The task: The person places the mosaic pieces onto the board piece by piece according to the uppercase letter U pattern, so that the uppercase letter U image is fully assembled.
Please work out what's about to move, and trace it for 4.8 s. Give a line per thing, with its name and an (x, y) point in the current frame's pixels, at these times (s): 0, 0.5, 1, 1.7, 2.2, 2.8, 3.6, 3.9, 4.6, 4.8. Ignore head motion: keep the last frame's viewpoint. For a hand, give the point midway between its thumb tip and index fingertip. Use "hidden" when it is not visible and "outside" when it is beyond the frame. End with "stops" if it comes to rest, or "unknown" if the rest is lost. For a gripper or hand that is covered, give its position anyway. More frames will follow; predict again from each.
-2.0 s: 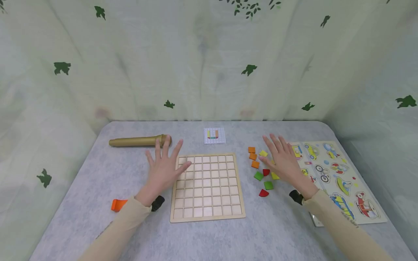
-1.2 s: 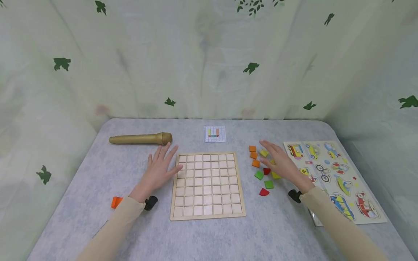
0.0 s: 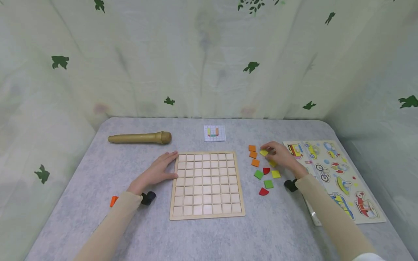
yellow square tile: (264, 152) (263, 153) (264, 153) (234, 155) (200, 163) (190, 164) stops
right hand: (257, 152) (257, 154) (258, 153) (229, 156) (195, 163) (185, 164) (184, 165) (190, 161) (234, 153) (251, 154)

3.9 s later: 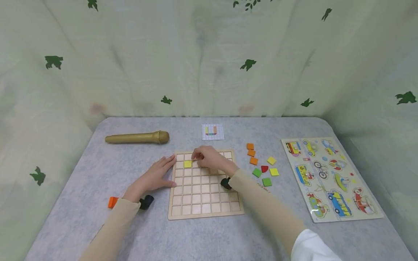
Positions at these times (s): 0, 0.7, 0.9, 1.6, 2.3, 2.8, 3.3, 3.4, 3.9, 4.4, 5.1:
yellow square tile: (271, 160) hidden hidden (271, 161) (250, 156) (205, 164) (188, 172) stops
right hand: (188, 161) (232, 152) (249, 153) (264, 161) (244, 157) (200, 163) (183, 171) (182, 172) (182, 171) (221, 159) (269, 169)

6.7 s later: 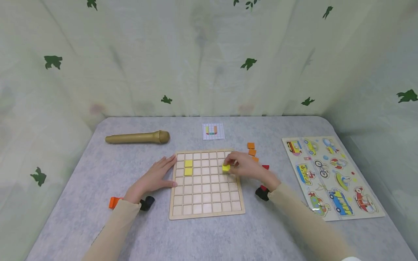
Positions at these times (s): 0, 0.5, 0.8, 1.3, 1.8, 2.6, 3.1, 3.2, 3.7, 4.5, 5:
yellow square tile: (226, 168) (195, 178) (189, 180) stops
red quarter-circle tile: (263, 187) (263, 187) (263, 187) (263, 187) (263, 187) (263, 187) (263, 187) (263, 187) (263, 189) (251, 187) (216, 186)
right hand: (220, 168) (189, 178) (184, 181) (182, 181) (185, 180) (214, 172) (252, 178) (255, 180) (256, 189) (243, 185) (209, 184)

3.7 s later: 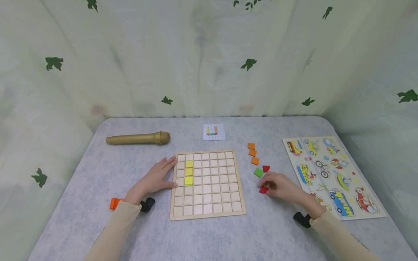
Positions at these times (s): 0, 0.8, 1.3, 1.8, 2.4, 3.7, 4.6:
red quarter-circle tile: (263, 190) (251, 187) (216, 186) (192, 190) (188, 190) stops
right hand: (256, 190) (243, 186) (210, 184) (187, 187) (182, 186) (183, 189) (186, 190)

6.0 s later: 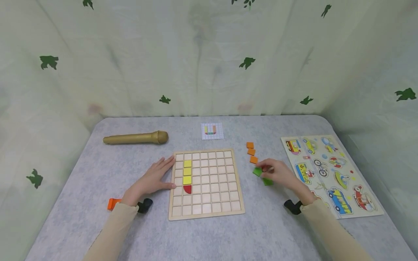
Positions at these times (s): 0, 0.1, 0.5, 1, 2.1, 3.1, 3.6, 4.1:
green square tile: (257, 172) (257, 172) (256, 173) (246, 174) (197, 188) stops
right hand: (252, 171) (252, 171) (250, 175) (238, 176) (191, 189) (190, 188) (199, 183) (253, 174)

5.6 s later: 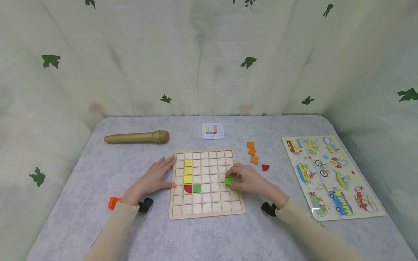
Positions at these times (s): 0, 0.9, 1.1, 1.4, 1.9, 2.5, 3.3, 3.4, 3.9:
green square tile: (230, 181) (206, 187) stops
red quarter-circle tile: (265, 167) (265, 167) (265, 167) (265, 167) (265, 167) (265, 167) (254, 167) (249, 168) (217, 183)
right hand: (222, 181) (199, 188) (199, 188) (206, 184) (249, 168) (258, 168) (245, 169) (241, 171) (209, 186)

